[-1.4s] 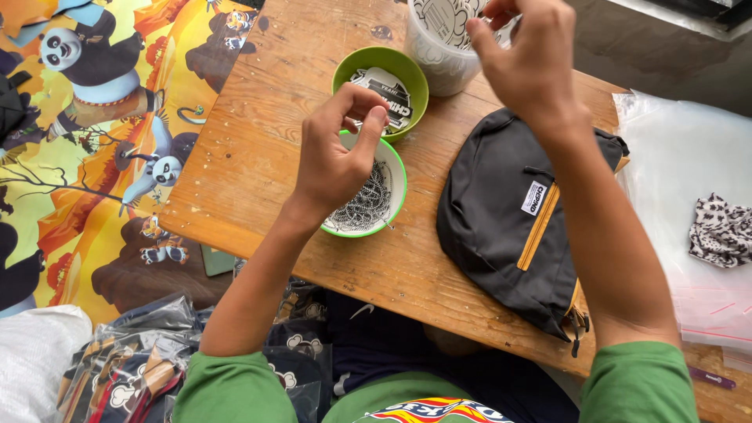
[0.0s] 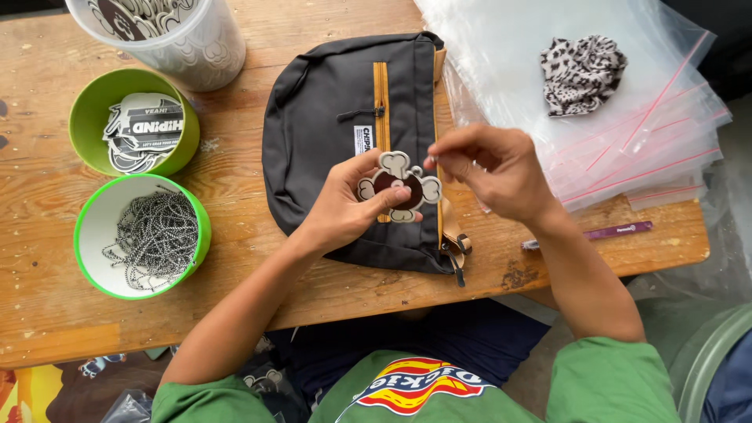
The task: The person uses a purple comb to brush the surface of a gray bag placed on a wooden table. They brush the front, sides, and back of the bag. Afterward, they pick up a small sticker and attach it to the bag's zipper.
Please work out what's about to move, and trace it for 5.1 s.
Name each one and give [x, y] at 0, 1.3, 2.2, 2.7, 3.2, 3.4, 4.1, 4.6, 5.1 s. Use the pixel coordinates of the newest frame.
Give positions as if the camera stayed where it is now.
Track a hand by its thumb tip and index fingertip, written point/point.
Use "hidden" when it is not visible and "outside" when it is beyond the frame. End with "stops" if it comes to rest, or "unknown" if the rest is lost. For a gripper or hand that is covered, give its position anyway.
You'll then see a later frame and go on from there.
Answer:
brown and white crossbones tag: [399, 188] [392, 192] [391, 215] [404, 236] [418, 239] [414, 237] [407, 238] stops
short silver ball chain: [428, 165] [415, 179] [428, 212] [421, 233] [441, 231] [440, 232] [447, 242] [446, 240] [441, 240]
left hand: [422, 189]/[413, 179] [410, 196]/[408, 172] [394, 205]/[412, 186] [415, 248]/[442, 196] [436, 247]/[445, 227] [437, 237]/[438, 233] [443, 237]/[450, 240] [437, 235]/[437, 240] [431, 237]/[431, 242]
right hand: [433, 156]/[428, 150] [422, 185]/[417, 170] [449, 201]/[447, 201] [431, 233]/[430, 231] [445, 230]/[448, 221] [441, 229]/[450, 223] [463, 258]/[463, 251] [460, 242]/[460, 242] [458, 240]/[458, 241]

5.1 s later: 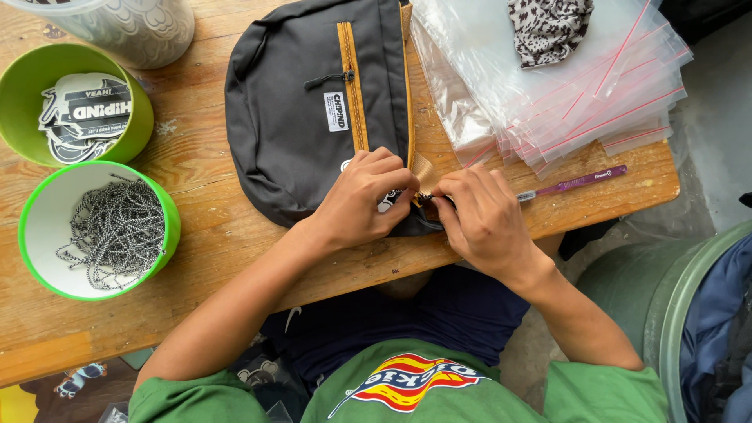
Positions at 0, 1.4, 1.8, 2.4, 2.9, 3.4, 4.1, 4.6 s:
left hand: [410, 193]/[411, 198] [421, 200]/[412, 205] [402, 201]/[414, 204] [385, 203]/[381, 197] [415, 199]/[405, 199] [407, 191]/[418, 187] [413, 196]/[415, 193] [412, 193]/[411, 192]
right hand: [437, 192]/[438, 194] [431, 210]/[435, 205] [426, 210]/[434, 214] [433, 208]/[421, 202] [430, 190]/[426, 186] [419, 186]/[427, 180] [421, 187]/[420, 185] [414, 193]/[413, 189]

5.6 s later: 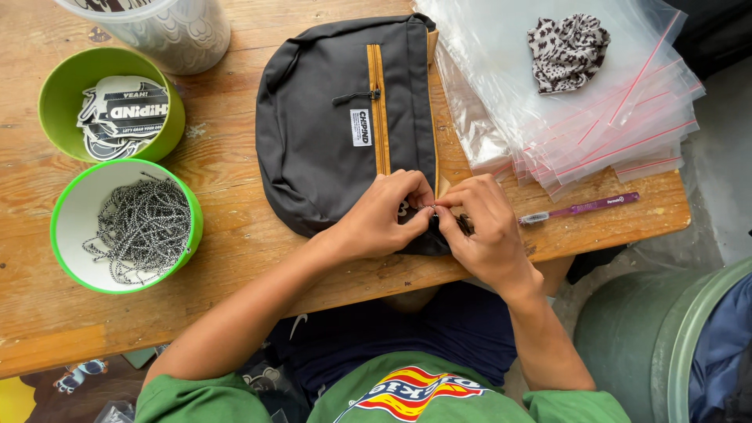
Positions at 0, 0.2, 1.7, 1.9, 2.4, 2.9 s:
left hand: [430, 215]/[426, 209] [430, 212]/[425, 208] [428, 203]/[425, 204] [428, 202]/[425, 204] [425, 199]/[424, 204] [430, 208]/[429, 207]

